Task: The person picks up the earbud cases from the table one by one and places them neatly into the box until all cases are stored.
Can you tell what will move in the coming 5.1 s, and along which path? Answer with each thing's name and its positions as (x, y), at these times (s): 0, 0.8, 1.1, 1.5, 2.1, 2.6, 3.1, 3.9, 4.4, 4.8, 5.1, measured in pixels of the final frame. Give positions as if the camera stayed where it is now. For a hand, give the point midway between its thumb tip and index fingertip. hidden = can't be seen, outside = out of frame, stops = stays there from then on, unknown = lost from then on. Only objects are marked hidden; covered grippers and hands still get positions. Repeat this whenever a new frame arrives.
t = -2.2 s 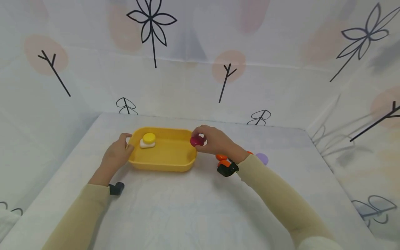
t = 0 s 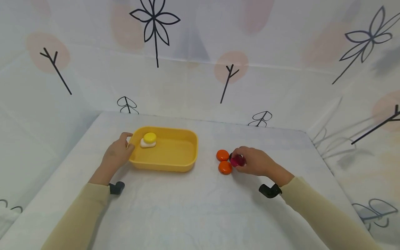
magenta round earbud case: (238, 160) (241, 169) stops
right hand: (240, 165) (244, 172) (244, 173) (242, 174) (242, 174) (242, 169) (240, 165) (233, 157) (228, 153) (223, 149) (219, 147)

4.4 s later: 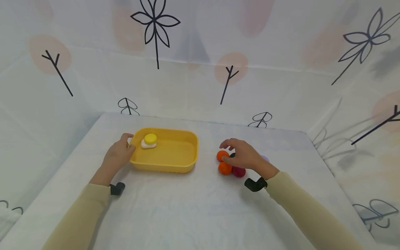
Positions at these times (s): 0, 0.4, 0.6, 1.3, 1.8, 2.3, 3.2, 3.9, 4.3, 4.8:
right hand: (228, 154) (223, 150) (219, 148) (208, 142) (198, 139) (189, 138) (172, 133) (161, 133) (158, 136) (156, 137)

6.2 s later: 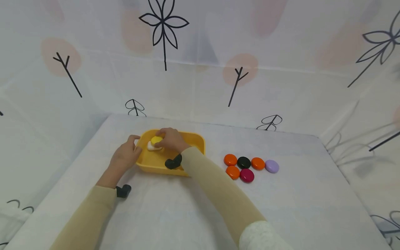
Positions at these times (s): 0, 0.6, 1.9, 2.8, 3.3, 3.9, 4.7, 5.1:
yellow round earbud case: (156, 141) (156, 141) (158, 138) (167, 142) (175, 142) (180, 138) (195, 140) (202, 144)
right hand: (160, 141) (160, 140) (162, 138) (172, 143) (178, 143) (184, 139) (199, 142) (206, 146)

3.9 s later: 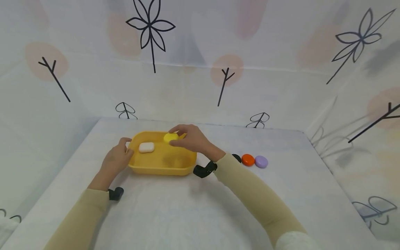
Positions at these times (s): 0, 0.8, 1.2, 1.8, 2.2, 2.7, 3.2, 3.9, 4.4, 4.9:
yellow round earbud case: (171, 138) (185, 139) (192, 143) (208, 144) (217, 145) (227, 147) (239, 153) (252, 166) (253, 170) (252, 172)
right hand: (175, 139) (190, 141) (197, 144) (213, 145) (221, 147) (232, 149) (245, 154) (257, 166) (257, 171) (257, 173)

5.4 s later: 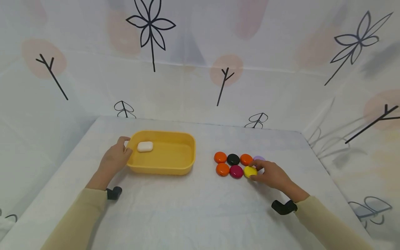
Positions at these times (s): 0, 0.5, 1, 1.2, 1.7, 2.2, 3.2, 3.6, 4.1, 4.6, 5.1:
right hand: (256, 175) (256, 171) (255, 166) (253, 164) (246, 161) (237, 157) (221, 151) (217, 150) (210, 149) (204, 148) (193, 148)

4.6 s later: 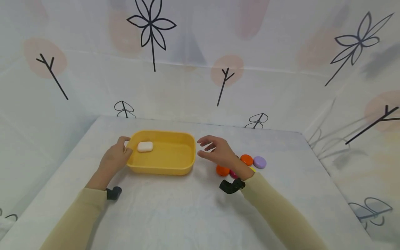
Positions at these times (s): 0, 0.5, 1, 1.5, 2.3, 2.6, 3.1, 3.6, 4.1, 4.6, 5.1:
right hand: (204, 148) (193, 148) (183, 147) (171, 145) (156, 143) (155, 142) (152, 142) (151, 145) stops

